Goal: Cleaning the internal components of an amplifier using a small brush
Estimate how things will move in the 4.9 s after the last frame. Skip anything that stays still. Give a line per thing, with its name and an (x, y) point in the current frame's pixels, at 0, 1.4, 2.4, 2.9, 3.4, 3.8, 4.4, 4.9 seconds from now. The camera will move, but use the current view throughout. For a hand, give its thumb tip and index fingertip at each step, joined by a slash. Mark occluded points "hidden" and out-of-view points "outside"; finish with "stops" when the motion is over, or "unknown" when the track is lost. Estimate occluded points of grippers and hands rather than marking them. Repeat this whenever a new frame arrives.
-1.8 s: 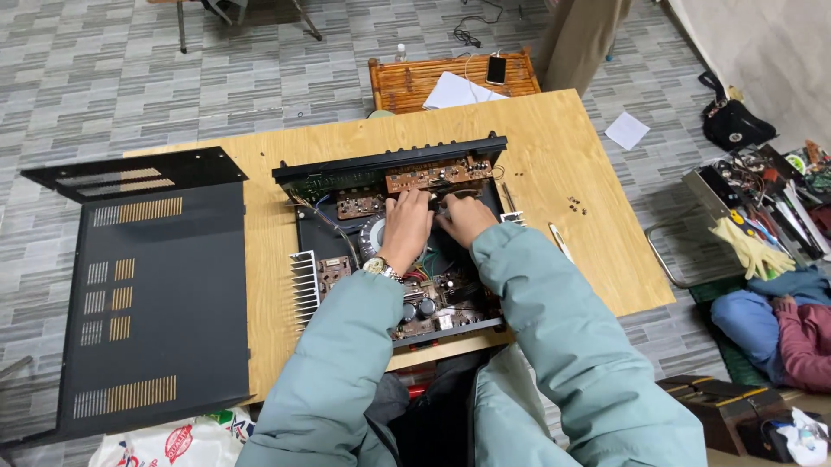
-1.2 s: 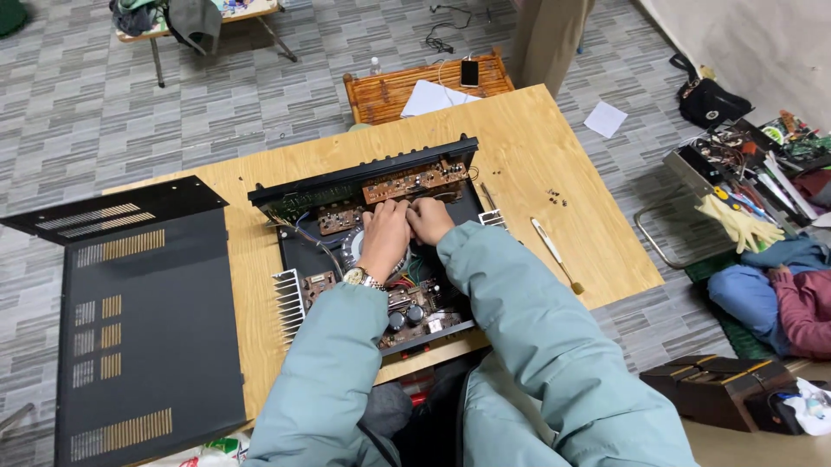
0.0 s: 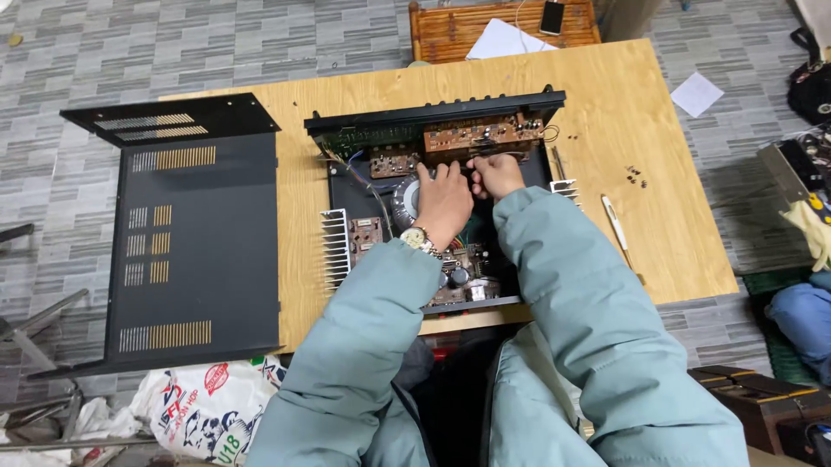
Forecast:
left hand: (467, 189)/(460, 180) (438, 158)/(420, 153) (473, 159)/(427, 132) stops
right hand: (474, 160)/(469, 169) (477, 156)/(474, 167) (479, 162)/(479, 176) (477, 157)/(478, 166) (477, 155)/(477, 168) (477, 153)/(480, 169) (477, 163)/(483, 171) (487, 159)/(489, 167)

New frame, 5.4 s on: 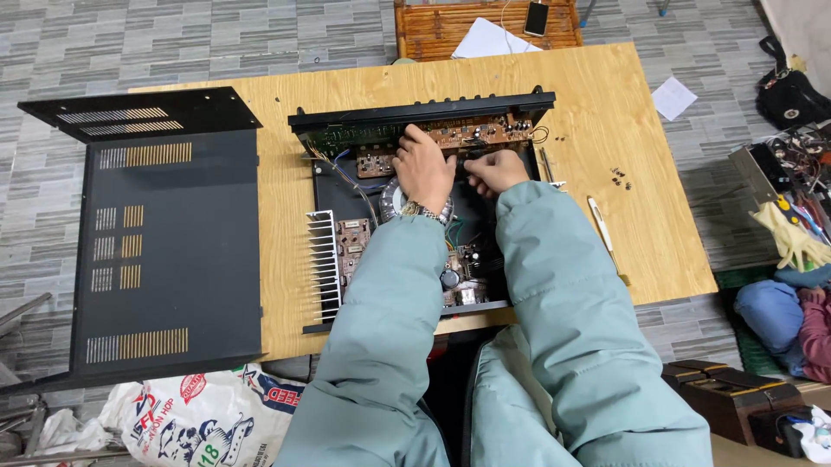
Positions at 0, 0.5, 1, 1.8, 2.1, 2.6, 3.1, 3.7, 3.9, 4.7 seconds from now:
right hand: (465, 165)/(470, 181) (461, 162)/(471, 180) (466, 161)/(470, 175) (467, 161)/(472, 175) (467, 162)/(471, 177) (464, 162)/(470, 179) (465, 155)/(475, 171) (471, 164)/(476, 166) (481, 168)/(483, 175) (474, 153)/(476, 161)

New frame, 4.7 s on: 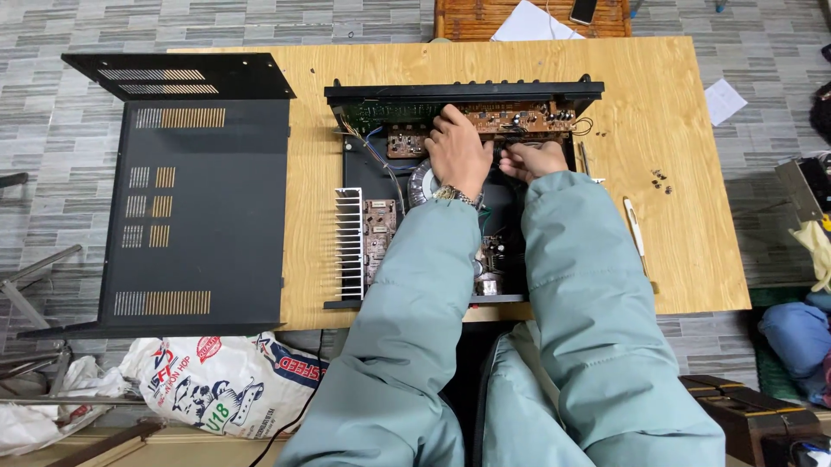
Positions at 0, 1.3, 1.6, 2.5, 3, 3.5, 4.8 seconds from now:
left hand: (490, 146)/(449, 116) (478, 146)/(439, 113) (474, 146)/(439, 140) (482, 149)/(436, 123) (482, 153)/(447, 123) (491, 183)/(485, 156) (491, 184)/(494, 146)

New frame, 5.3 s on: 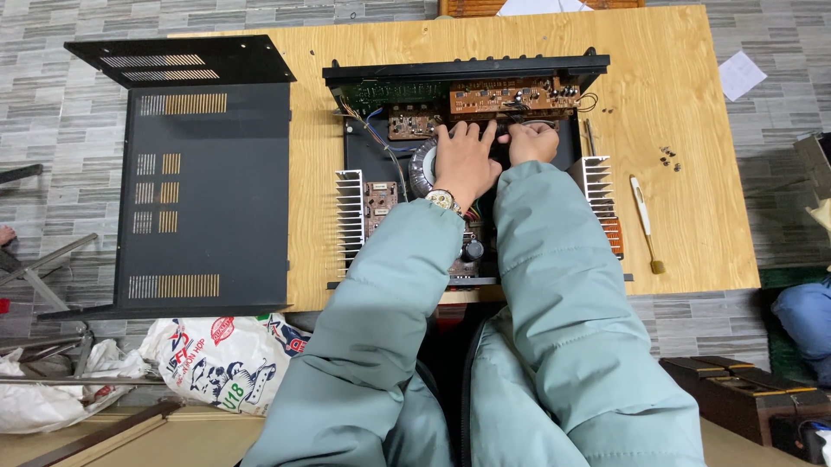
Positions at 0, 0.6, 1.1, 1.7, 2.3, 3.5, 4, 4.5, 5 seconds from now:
left hand: (490, 160)/(492, 121) (490, 159)/(492, 122) (489, 160)/(491, 123) (490, 162)/(491, 124) (491, 161)/(492, 122) (472, 185)/(462, 143) (448, 234)/(443, 217) (448, 231)/(443, 219) (448, 238)/(438, 218)
right hand: (512, 129)/(520, 131) (512, 130)/(520, 132) (510, 133)/(519, 132) (510, 131)/(517, 132) (510, 131)/(518, 131) (676, 135)/(654, 173) (641, 250)/(663, 249) (650, 252)/(673, 248) (648, 264)/(658, 265)

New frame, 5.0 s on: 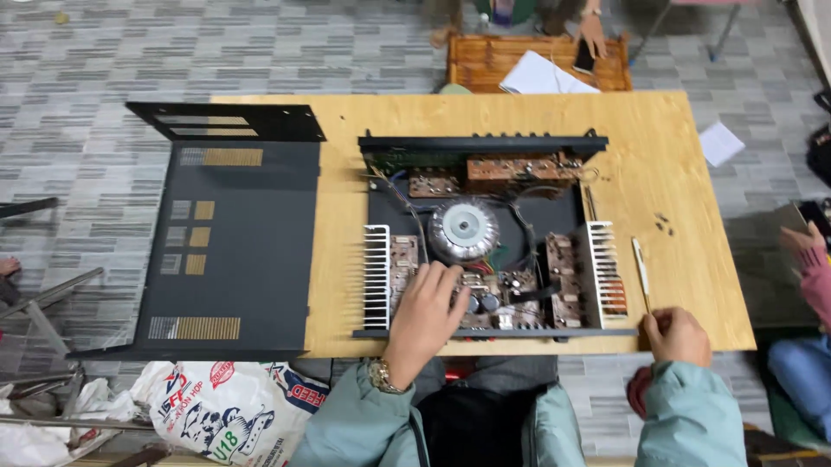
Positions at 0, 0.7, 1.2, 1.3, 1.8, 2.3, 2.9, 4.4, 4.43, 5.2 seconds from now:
small white-handled brush: (644, 282) (678, 286) (515, 259) (492, 261) (534, 258) (630, 197) (564, 191) (553, 185) (554, 184) (569, 186)
left hand: (468, 289)/(459, 270) (473, 286)/(469, 268) (480, 279)/(464, 235) (468, 278)/(465, 248) (501, 290)/(502, 283) (523, 306)/(515, 287) stops
right hand: (646, 318)/(656, 320) (706, 310)/(708, 309) (561, 269)/(552, 267) (528, 261)/(522, 265) (499, 284)/(487, 265) (657, 220)/(662, 220) (592, 196)/(593, 205) (583, 193)/(585, 200) (585, 195)/(584, 201) (601, 203)/(598, 203)

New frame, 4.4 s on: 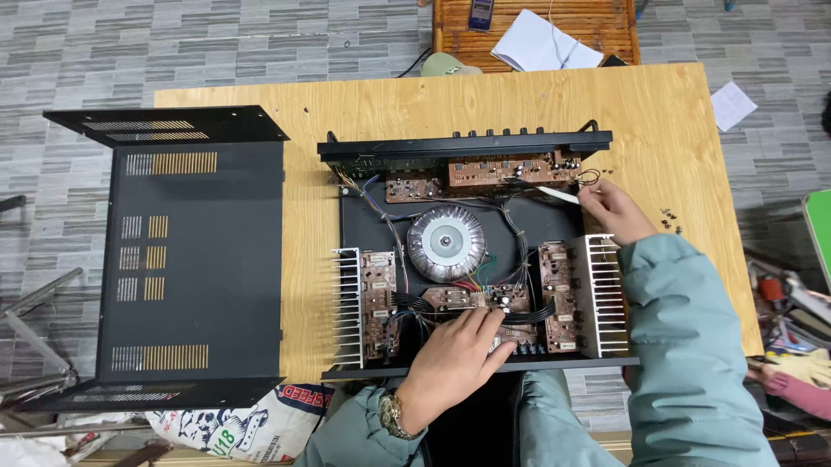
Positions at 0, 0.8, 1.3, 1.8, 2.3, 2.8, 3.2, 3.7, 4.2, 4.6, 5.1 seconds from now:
small white-handled brush: (547, 189) (564, 190) (594, 203) (574, 192) (589, 188) (593, 198) (560, 190) (547, 192) (561, 197) stops
right hand: (582, 197)/(582, 202) (600, 204)/(597, 204) (632, 222)/(630, 225) (608, 208)/(606, 210) (619, 203)/(618, 205) (627, 215)/(625, 218) (589, 202)/(588, 201) (590, 202)/(588, 204) (602, 211)/(601, 211) (603, 210)/(601, 211) (597, 201)/(597, 204)

